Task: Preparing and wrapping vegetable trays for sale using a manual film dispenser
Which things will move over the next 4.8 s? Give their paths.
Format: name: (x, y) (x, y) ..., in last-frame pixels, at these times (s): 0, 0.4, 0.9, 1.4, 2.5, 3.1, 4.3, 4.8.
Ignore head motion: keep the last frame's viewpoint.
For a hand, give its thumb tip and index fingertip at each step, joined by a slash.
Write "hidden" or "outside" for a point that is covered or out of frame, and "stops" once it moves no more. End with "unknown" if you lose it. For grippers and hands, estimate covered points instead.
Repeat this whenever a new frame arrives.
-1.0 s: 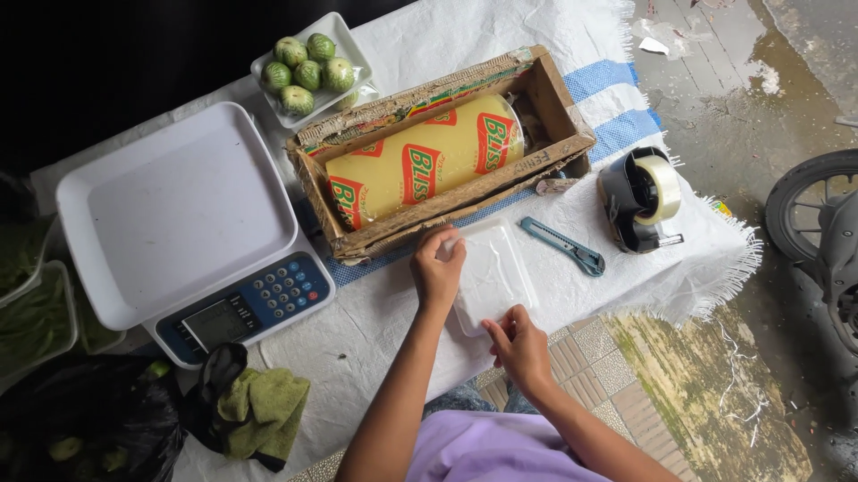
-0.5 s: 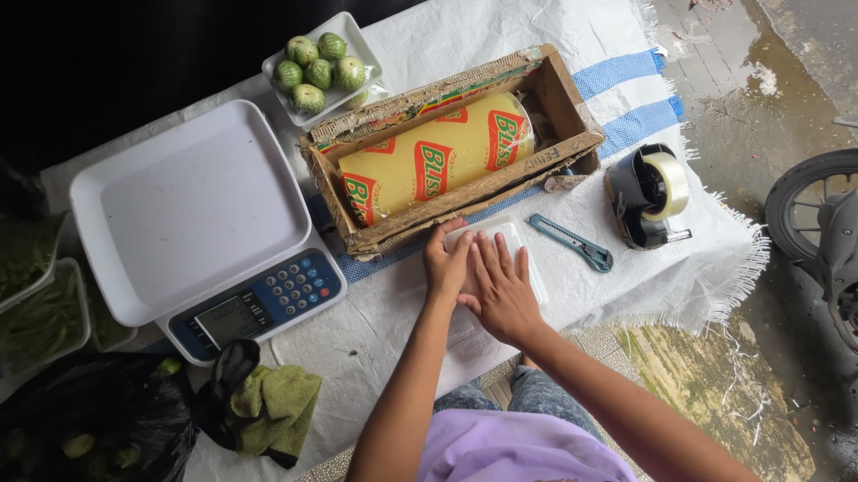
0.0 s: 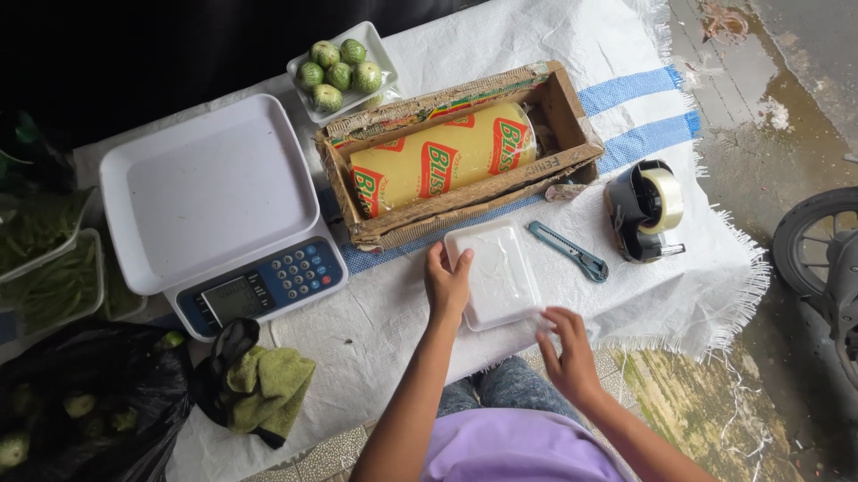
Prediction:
film-wrapped white tray of green eggplants: (493, 274) (508, 271) (468, 291) (254, 362) (283, 39) (339, 58) (351, 40) (424, 218)
left hand: (468, 252)/(441, 243) (507, 300)/(477, 263) (405, 359)/(385, 329) (155, 404)/(169, 369) (221, 22)/(253, 47) (318, 54)/(315, 84) (328, 71)/(321, 60) (371, 218)/(363, 182)
right hand: (536, 333)/(536, 311) (548, 263)/(524, 253) (503, 262)/(441, 272) (246, 301)/(225, 322) (336, 321)/(331, 321) (444, 294)/(434, 297) (475, 268)/(464, 270) (495, 194)/(464, 197)

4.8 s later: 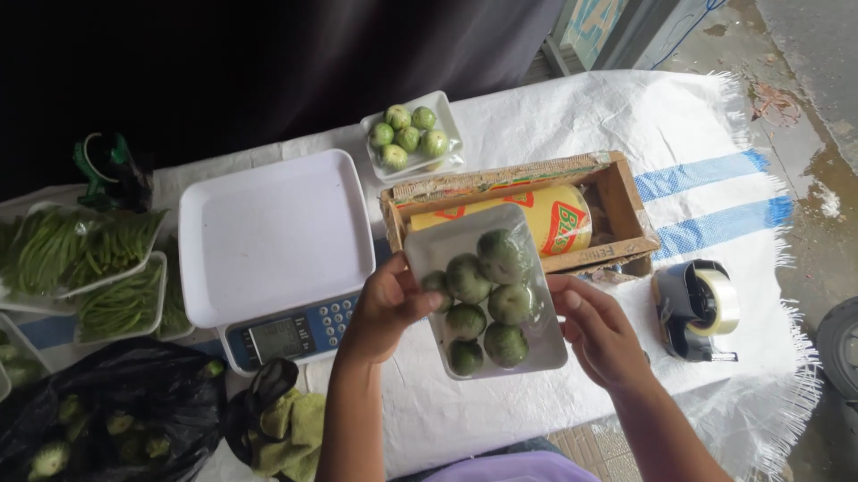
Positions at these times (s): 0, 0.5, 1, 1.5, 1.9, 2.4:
film-wrapped white tray of green eggplants: (484, 292) (476, 349) (466, 405) (484, 366) (471, 368) (471, 368)
left hand: (443, 297)/(436, 256) (437, 355)/(439, 331) (427, 400)/(420, 382) (474, 357)/(454, 334) (552, 370)/(548, 356) (717, 363)/(712, 347)
right hand: (568, 291)/(532, 284) (530, 372)/(516, 365) (521, 440)/(506, 424) (612, 458)/(600, 439) (751, 369)/(741, 360) (720, 329)/(714, 329)

